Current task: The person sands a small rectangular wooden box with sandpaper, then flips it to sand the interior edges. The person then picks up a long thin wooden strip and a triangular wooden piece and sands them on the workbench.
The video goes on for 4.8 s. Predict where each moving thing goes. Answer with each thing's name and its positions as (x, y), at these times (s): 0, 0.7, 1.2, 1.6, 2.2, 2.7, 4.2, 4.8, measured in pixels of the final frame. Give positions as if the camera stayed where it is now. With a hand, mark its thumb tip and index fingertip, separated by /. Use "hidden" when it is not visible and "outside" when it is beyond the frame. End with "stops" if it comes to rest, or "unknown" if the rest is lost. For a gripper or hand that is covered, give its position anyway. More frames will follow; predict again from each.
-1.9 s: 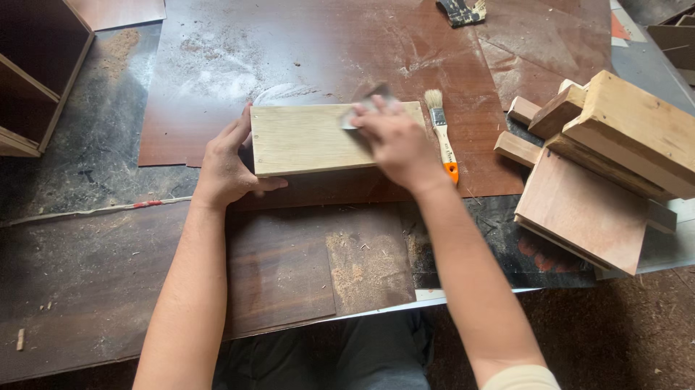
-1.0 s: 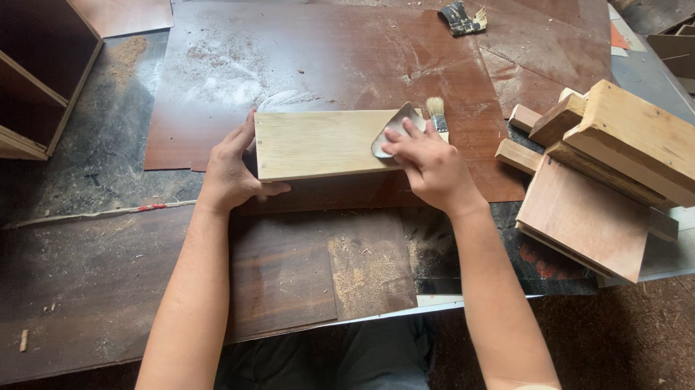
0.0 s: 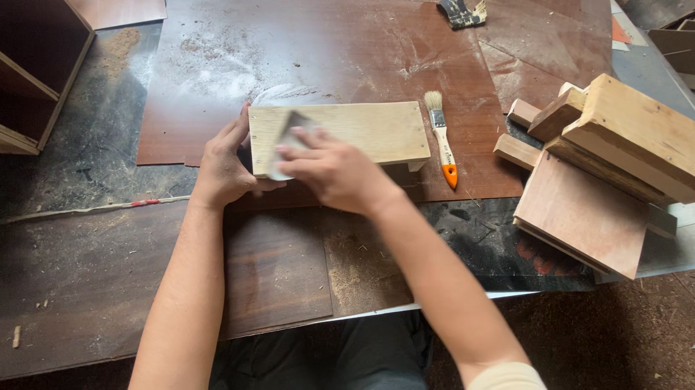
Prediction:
piece of sandpaper: (292, 144) (366, 132) (347, 144) (301, 152) (398, 131) (329, 143) (299, 102) (275, 101)
right hand: (297, 175)/(280, 168) (362, 159)/(350, 154) (350, 171)/(333, 167) (301, 170)/(278, 166) (395, 149)/(379, 137) (331, 163)/(310, 153) (287, 117)/(286, 111) (268, 114)/(264, 114)

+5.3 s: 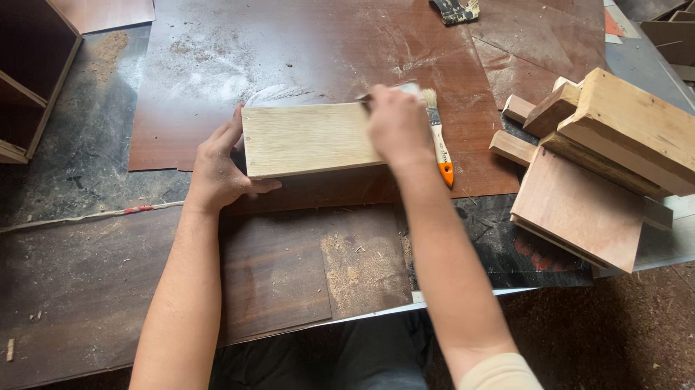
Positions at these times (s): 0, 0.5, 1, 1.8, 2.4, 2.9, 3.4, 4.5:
piece of sandpaper: (390, 97) (339, 100) (265, 105) (283, 102) (339, 97) (389, 101) (309, 120) (383, 129)
left hand: (283, 188)/(245, 102) (281, 187)/(244, 102) (281, 184)/(255, 117) (284, 188)/(243, 104) stops
right hand: (375, 100)/(376, 112) (327, 111)/(324, 110) (257, 116)/(252, 109) (270, 114)/(269, 111) (325, 110)/(319, 106) (375, 111)/(374, 104) (304, 138)/(300, 125) (376, 147)/(367, 133)

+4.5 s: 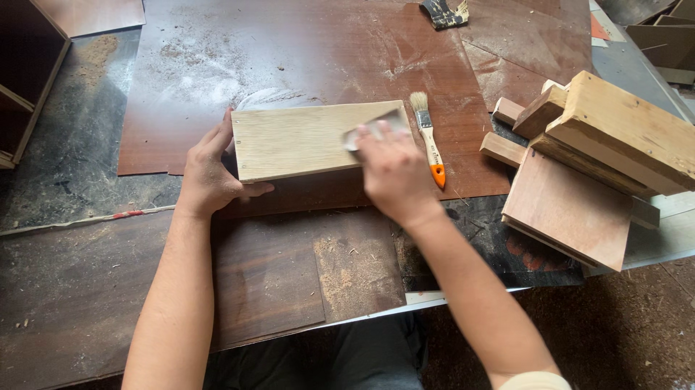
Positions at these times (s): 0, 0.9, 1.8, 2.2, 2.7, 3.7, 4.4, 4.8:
piece of sandpaper: (374, 130) (294, 163) (263, 162) (381, 137) (260, 124) (379, 102) (399, 128) (274, 157)
left hand: (274, 192)/(232, 106) (269, 182)/(234, 107) (266, 166)/(236, 103) (272, 189)/(233, 107) (273, 185)/(233, 103) (273, 192)/(236, 106) (276, 189)/(239, 105) (274, 186)/(236, 104)
right hand: (367, 148)/(358, 134) (297, 186)/(282, 180) (272, 192)/(258, 183) (378, 157)/(365, 152) (268, 151)/(255, 137) (367, 111)/(368, 88) (396, 148)/(389, 138) (292, 181)/(277, 175)

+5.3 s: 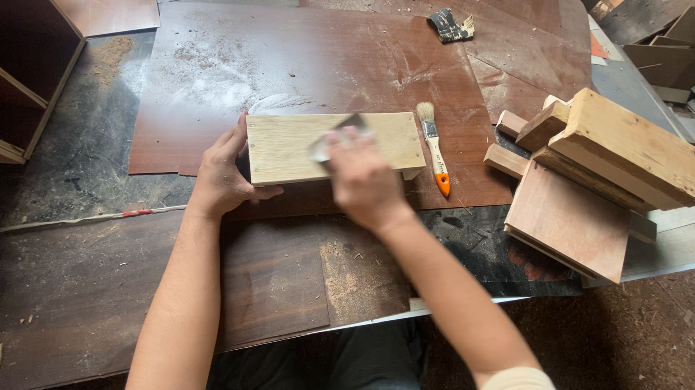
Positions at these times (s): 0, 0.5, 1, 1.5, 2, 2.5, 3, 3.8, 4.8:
piece of sandpaper: (339, 139) (391, 147) (291, 167) (297, 151) (407, 155) (312, 164) (300, 171) (266, 160) (267, 171)
left hand: (281, 195)/(248, 112) (280, 195)/(247, 111) (281, 192)/(246, 111) (277, 190)/(243, 108) (281, 194)/(249, 108) (278, 194)/(246, 110) (276, 193)/(245, 110) (278, 171)/(241, 104) (271, 185)/(240, 106)
right hand: (338, 156)/(329, 142) (394, 170)/(381, 152) (299, 193)/(290, 178) (300, 174)/(290, 156) (409, 175)/(397, 169) (325, 187)/(309, 179) (303, 190)/(293, 186) (273, 186)/(267, 176) (282, 194)/(284, 195)

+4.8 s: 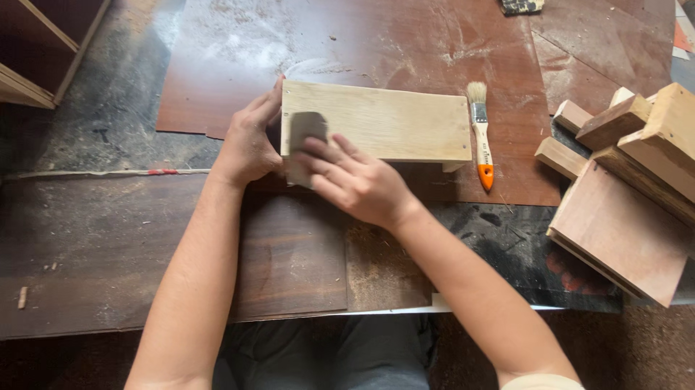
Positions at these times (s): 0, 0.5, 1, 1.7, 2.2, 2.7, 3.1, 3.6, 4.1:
piece of sandpaper: (306, 146) (395, 147) (427, 150) (338, 149) (322, 146) (459, 147) (296, 143) (460, 108) (373, 88)
left hand: (307, 161)/(284, 72) (306, 165)/(282, 74) (307, 165)/(287, 76) (309, 164)/(284, 74) (317, 160)/(285, 74) (315, 167)/(287, 76) (303, 137)/(286, 74) (314, 171)/(285, 74) (312, 169)/(282, 75)
right hand: (320, 172)/(321, 174) (393, 166)/(396, 168) (433, 172)/(424, 166) (347, 166)/(346, 168) (329, 172)/(320, 167) (458, 169)/(448, 168) (312, 177)/(304, 170) (458, 124)/(456, 106) (366, 92)/(369, 88)

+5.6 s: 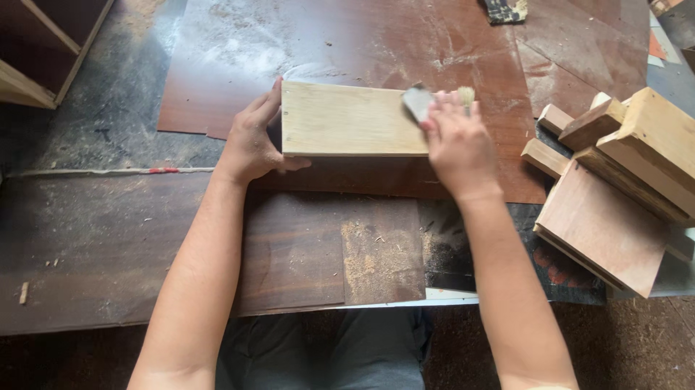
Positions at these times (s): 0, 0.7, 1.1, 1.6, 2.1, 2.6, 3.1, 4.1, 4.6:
piece of sandpaper: (424, 104) (429, 97) (273, 120) (299, 121) (426, 118) (437, 104) (309, 97) (319, 82) (436, 87)
right hand: (417, 118)/(423, 104) (435, 106)/(426, 88) (311, 140)/(280, 122) (327, 145)/(310, 122) (436, 139)/(422, 126) (451, 121)/(437, 105) (334, 117)/(322, 113) (334, 99)/(327, 84) (443, 100)/(431, 83)

